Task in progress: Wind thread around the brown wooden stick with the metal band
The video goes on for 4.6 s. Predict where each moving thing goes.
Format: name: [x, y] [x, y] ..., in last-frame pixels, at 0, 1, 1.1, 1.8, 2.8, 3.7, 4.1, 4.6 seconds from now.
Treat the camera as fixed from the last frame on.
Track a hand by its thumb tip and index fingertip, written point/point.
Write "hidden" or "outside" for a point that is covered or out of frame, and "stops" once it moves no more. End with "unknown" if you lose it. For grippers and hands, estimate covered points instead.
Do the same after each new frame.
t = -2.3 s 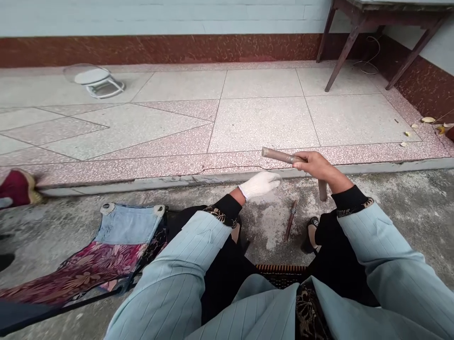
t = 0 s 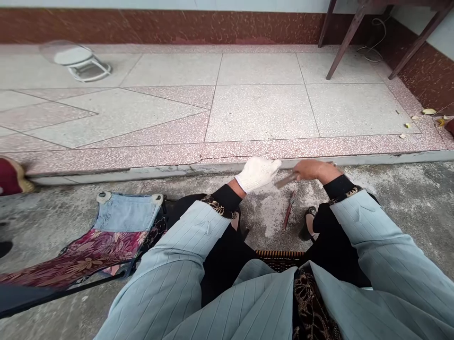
brown wooden stick with metal band: [294, 177] [287, 186] [287, 177] [297, 184] [303, 187] [306, 132] [320, 121] [329, 121]
left hand: [277, 168]/[273, 169] [268, 161]/[268, 162] [269, 161]/[269, 163] [277, 177]/[278, 177] [284, 177]/[284, 181] [269, 169]/[278, 157] [264, 163]/[270, 156] [237, 133]/[239, 134]
right hand: [297, 179]/[296, 180] [291, 196]/[287, 195] [288, 185]/[282, 183] [302, 184]/[299, 184] [310, 190]/[305, 190] [308, 127]/[297, 124] [325, 114]/[315, 110] [333, 111]/[329, 112]

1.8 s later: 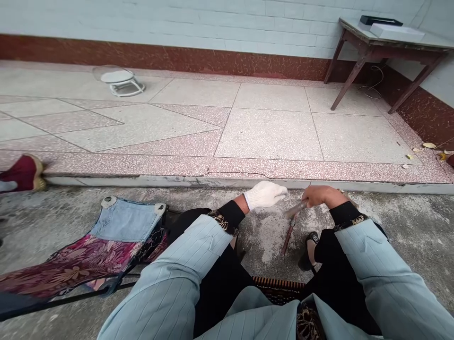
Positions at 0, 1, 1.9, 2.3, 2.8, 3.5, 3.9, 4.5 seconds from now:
brown wooden stick with metal band: [303, 205] [309, 208] [315, 156] [328, 148] [336, 148] [300, 162] [290, 166] [296, 195]
left hand: [284, 196]/[284, 196] [291, 197]/[290, 202] [277, 188]/[286, 177] [273, 182]/[279, 176] [252, 153]/[254, 154] [250, 165]/[251, 148] [276, 174]/[280, 175] [280, 192]/[280, 193]
right hand: [308, 205]/[305, 206] [317, 213]/[311, 213] [317, 153]/[306, 148] [333, 142]/[323, 137] [340, 140]/[336, 140] [297, 158]/[294, 155] [285, 161]/[282, 161] [297, 201]/[288, 198]

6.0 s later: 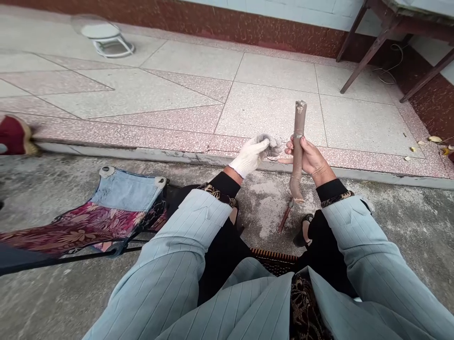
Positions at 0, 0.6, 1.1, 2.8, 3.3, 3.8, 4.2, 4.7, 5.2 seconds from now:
brown wooden stick with metal band: [298, 149] [295, 147] [295, 146] hidden [361, 141] [331, 149] [305, 148] [293, 162] [303, 149]
left hand: [272, 138]/[272, 145] [268, 147]/[273, 141] [289, 158]/[290, 153] [228, 150]/[230, 155] [255, 193]/[253, 189] [267, 182]/[265, 178] [293, 150]/[293, 150] [277, 169]/[276, 170] [286, 160]/[285, 166]

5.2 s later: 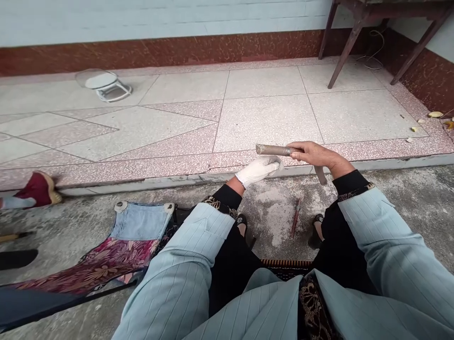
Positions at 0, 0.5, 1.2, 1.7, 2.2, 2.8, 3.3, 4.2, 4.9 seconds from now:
brown wooden stick with metal band: [294, 153] [296, 184] [296, 182] [306, 144] [302, 148] [299, 153] [297, 159] [300, 158] [303, 153]
left hand: [280, 167]/[281, 172] [281, 172]/[283, 174] [283, 174]/[284, 177] [287, 165]/[289, 171] [286, 169]/[295, 173] [290, 178]/[293, 181] [277, 159]/[276, 161] [290, 175]/[291, 180] [280, 159]/[281, 163]
right hand: [292, 155]/[288, 154] [302, 189]/[295, 189] [303, 184]/[301, 185] [300, 146]/[301, 147] [299, 143]/[296, 146] [297, 147]/[295, 152] [291, 146]/[292, 152] [294, 150]/[293, 153] [297, 139]/[298, 146]

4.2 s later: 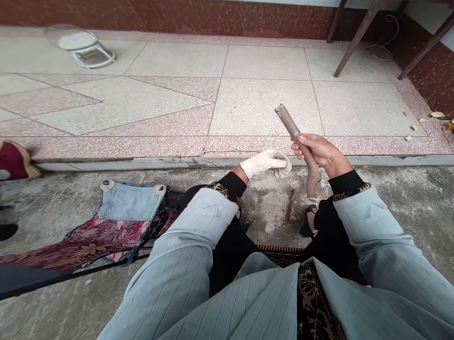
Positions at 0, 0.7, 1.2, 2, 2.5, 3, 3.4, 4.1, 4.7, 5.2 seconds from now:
brown wooden stick with metal band: [303, 147] [305, 143] [303, 147] [307, 141] [309, 142] [295, 162] [297, 173] [300, 153] [299, 158] [298, 160]
left hand: [290, 165]/[290, 170] [281, 147]/[281, 151] [286, 161]/[291, 170] [284, 158]/[286, 163] [281, 155]/[282, 158] [280, 159]/[276, 157] [284, 160]/[284, 161] [283, 154]/[286, 154] [282, 156]/[285, 159] [283, 163]/[285, 164]
right hand: [298, 137]/[296, 142] [301, 127]/[301, 135] [300, 140]/[296, 145] [303, 128]/[300, 133] [301, 131]/[302, 135] [299, 166]/[300, 165] [302, 180]/[290, 176] [295, 152]/[283, 144] [298, 157]/[285, 154] [297, 159]/[283, 157]

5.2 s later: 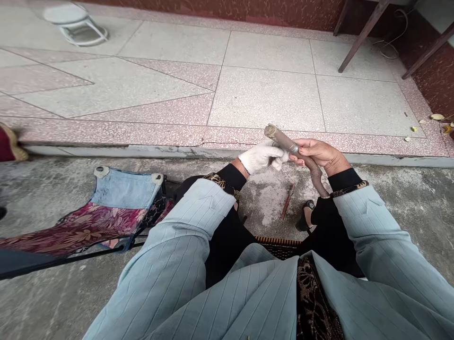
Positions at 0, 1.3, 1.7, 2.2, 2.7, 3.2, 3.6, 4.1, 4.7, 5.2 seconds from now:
brown wooden stick with metal band: [301, 154] [306, 138] [300, 176] [319, 130] [328, 129] [329, 130] [329, 128] [331, 123] [328, 115] [324, 115]
left hand: [285, 156]/[287, 158] [283, 150]/[284, 154] [288, 164]/[287, 165] [287, 147]/[293, 156] [277, 165]/[292, 151] [284, 151]/[282, 159] [258, 127]/[264, 134] [264, 123]/[268, 128] [257, 120]/[257, 116] [257, 143]/[275, 140]
right hand: [300, 153]/[286, 150] [300, 139]/[300, 132] [306, 181]/[298, 178] [318, 125]/[312, 127] [327, 122]/[323, 126] [328, 121]/[323, 124] [330, 119]/[322, 120] [333, 111]/[325, 112] [334, 108]/[322, 104] [333, 108]/[319, 102]

